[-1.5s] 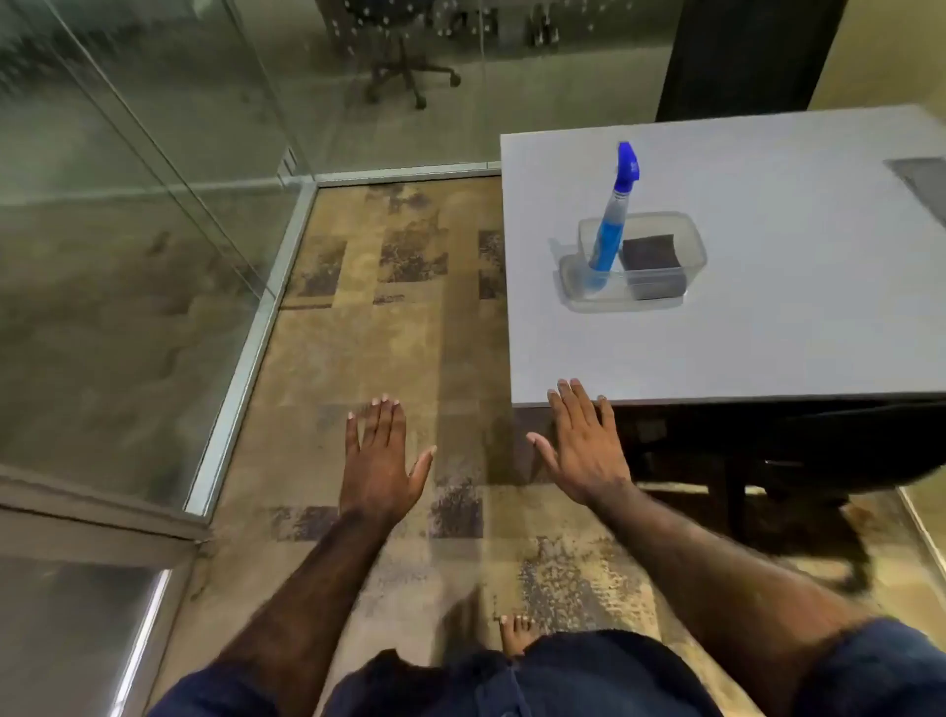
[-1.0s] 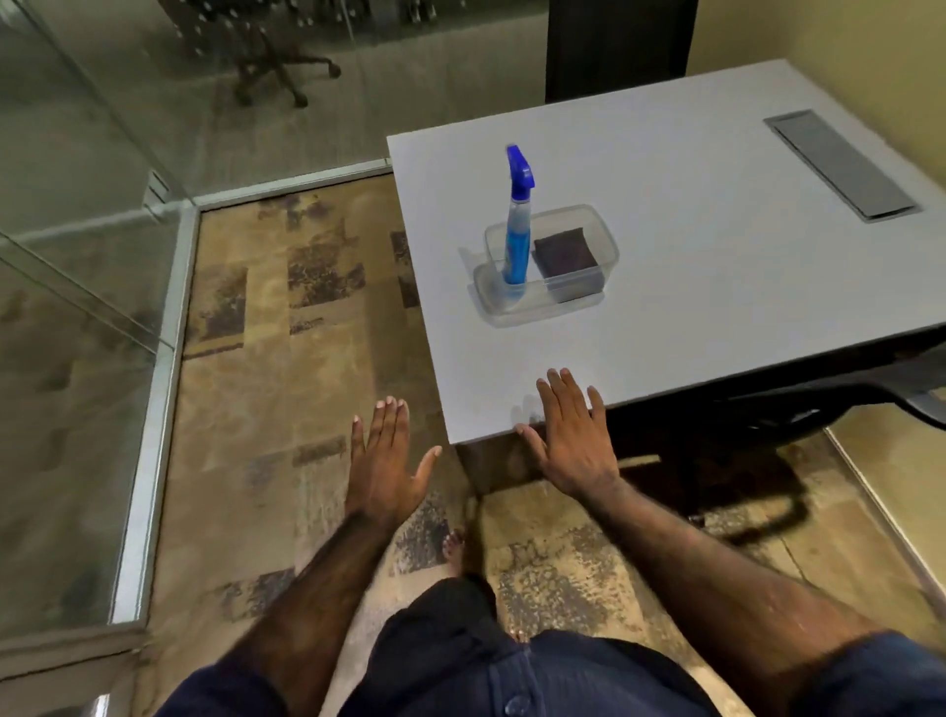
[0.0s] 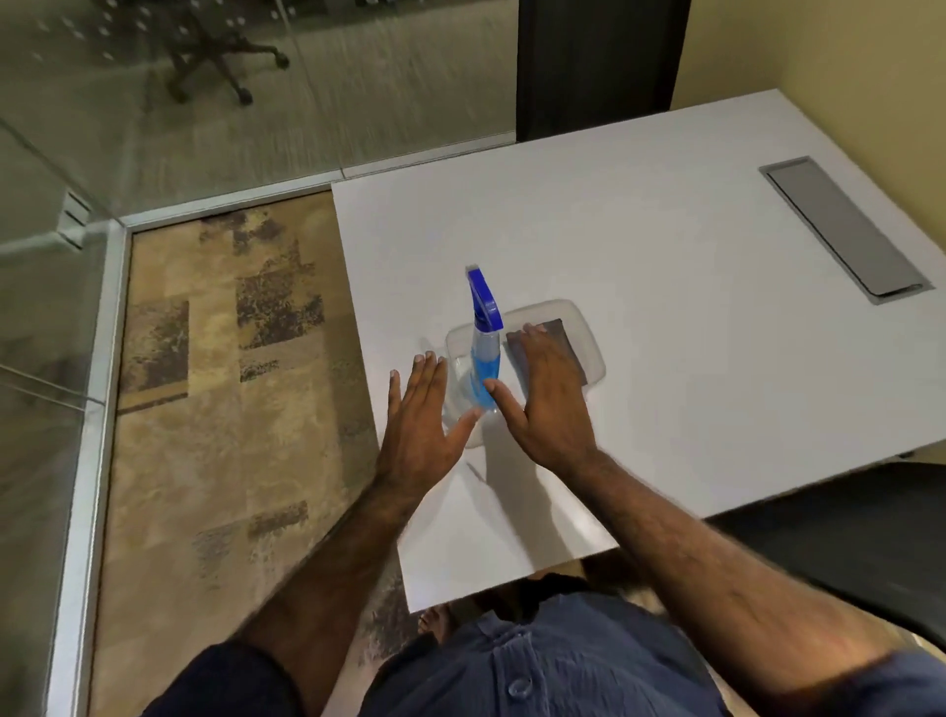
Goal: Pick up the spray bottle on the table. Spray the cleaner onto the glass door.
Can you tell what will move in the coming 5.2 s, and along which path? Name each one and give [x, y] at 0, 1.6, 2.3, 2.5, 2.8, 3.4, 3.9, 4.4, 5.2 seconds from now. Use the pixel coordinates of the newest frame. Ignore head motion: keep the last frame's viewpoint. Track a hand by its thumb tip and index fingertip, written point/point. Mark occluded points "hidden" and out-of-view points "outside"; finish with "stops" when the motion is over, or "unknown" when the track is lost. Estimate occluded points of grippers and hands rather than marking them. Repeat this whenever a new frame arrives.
blue spray bottle: [486, 347] [363, 406] outside outside outside hidden hidden hidden hidden
left hand: [480, 401]/[442, 352] [431, 492]/[346, 422] outside outside outside unknown
right hand: [489, 375]/[520, 331] [324, 470]/[310, 423] outside outside unknown

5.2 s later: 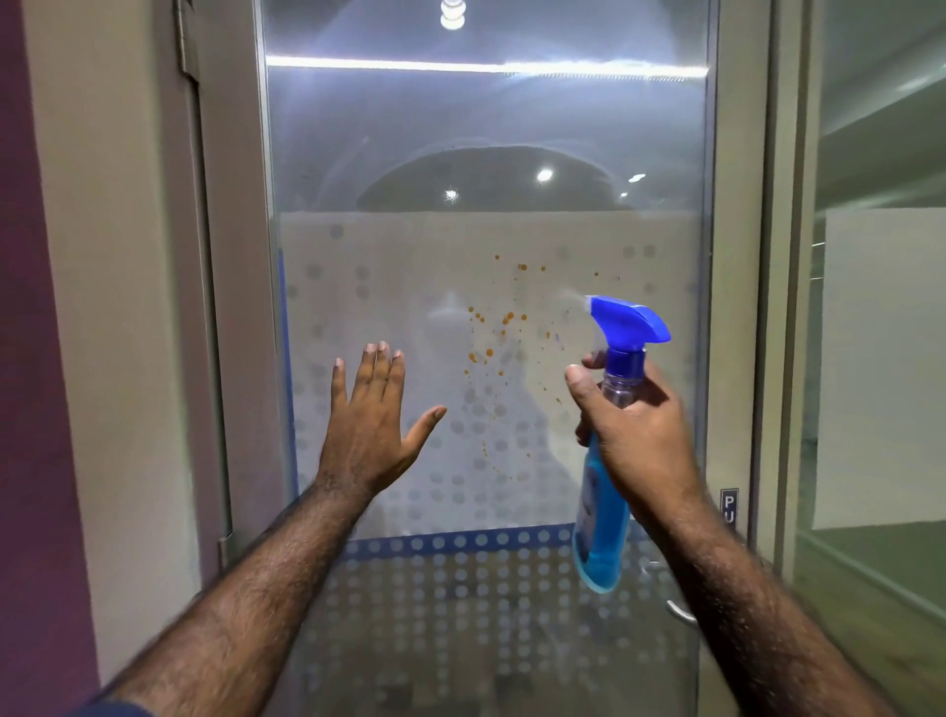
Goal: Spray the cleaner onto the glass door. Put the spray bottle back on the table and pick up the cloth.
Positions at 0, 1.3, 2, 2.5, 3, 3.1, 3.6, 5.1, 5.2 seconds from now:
blue spray bottle: [610, 446] outside hidden hidden hidden hidden hidden hidden hidden
left hand: [437, 409]/[392, 355] outside/[686, 645] outside unknown
right hand: [580, 372]/[590, 372] outside unknown

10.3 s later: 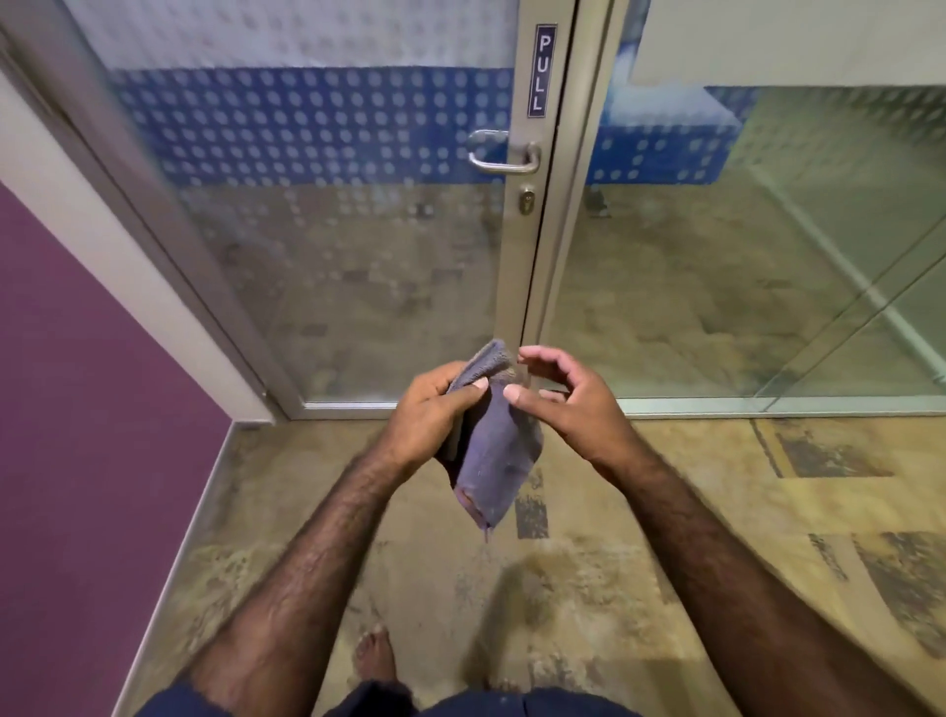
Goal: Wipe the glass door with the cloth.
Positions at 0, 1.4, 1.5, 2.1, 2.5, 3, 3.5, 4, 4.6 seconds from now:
gray-purple cloth: [495, 436] [350, 209] [356, 182] outside outside outside outside outside outside
left hand: [481, 387]/[492, 385] [341, 140]/[349, 127] [344, 106]/[351, 94] outside outside outside outside outside outside
right hand: [509, 391]/[519, 354] [357, 189]/[359, 184] [359, 145]/[361, 144] outside outside outside outside outside outside

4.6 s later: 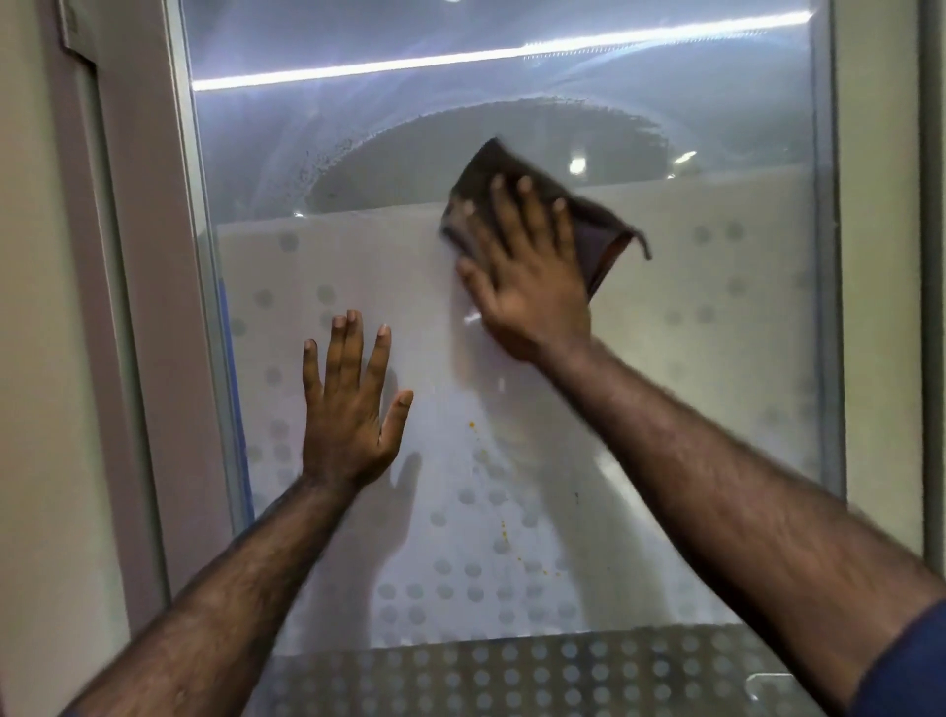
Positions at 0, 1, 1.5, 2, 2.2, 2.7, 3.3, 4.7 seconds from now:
gray-purple cloth: [535, 222] [443, 393] [431, 167] [575, 219] [676, 285] [509, 420] [607, 370] [432, 587]
left hand: [403, 387]/[374, 327] [322, 376]/[268, 328] [328, 382]/[272, 332] [331, 381]/[278, 331] [346, 377]/[301, 322] [403, 344]/[385, 287] [409, 355]/[393, 295] [302, 405]/[267, 361]
right hand: [467, 257]/[474, 200] [405, 446]/[397, 387] [359, 210]/[376, 143] [517, 247]/[535, 184] [619, 288]/[664, 237] [473, 463]/[478, 406] [532, 385]/[570, 334] [398, 634]/[377, 584]

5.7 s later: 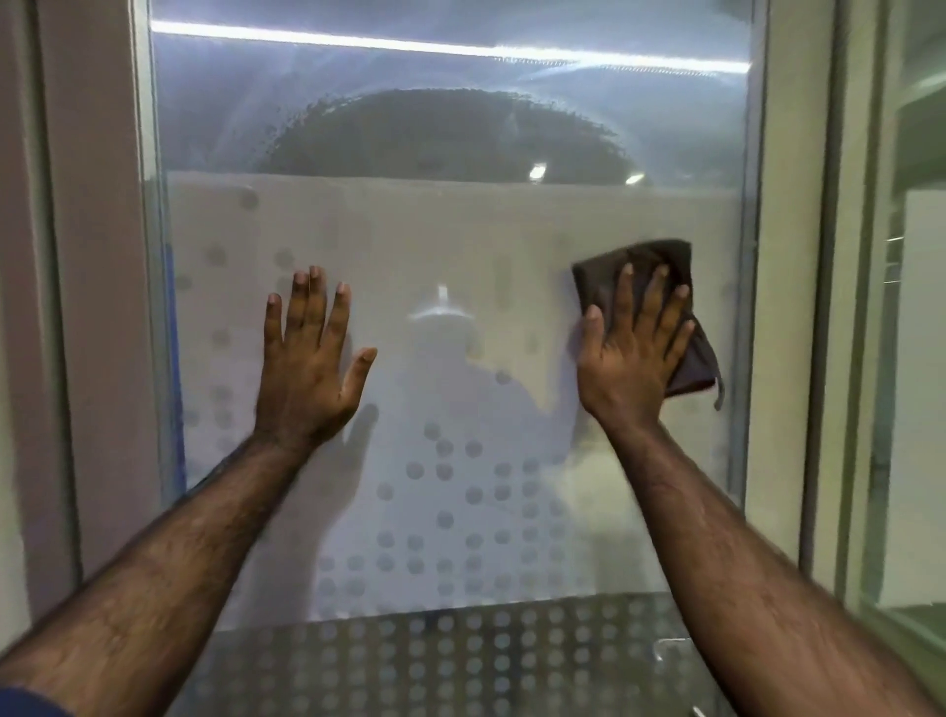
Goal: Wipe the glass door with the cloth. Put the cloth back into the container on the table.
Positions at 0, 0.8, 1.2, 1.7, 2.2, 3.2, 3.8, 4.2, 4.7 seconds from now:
gray-purple cloth: [646, 318] [531, 183] [633, 246] [576, 456] [540, 639] outside hidden hidden hidden
left hand: [364, 348]/[333, 284] [366, 350]/[332, 285] [363, 355]/[333, 290] [443, 439]/[398, 382] [511, 576]/[518, 560] outside unknown
right hand: [600, 319]/[641, 281] [460, 213]/[481, 151] [578, 267]/[602, 214] [533, 465]/[526, 415] [569, 575]/[506, 581] outside unknown

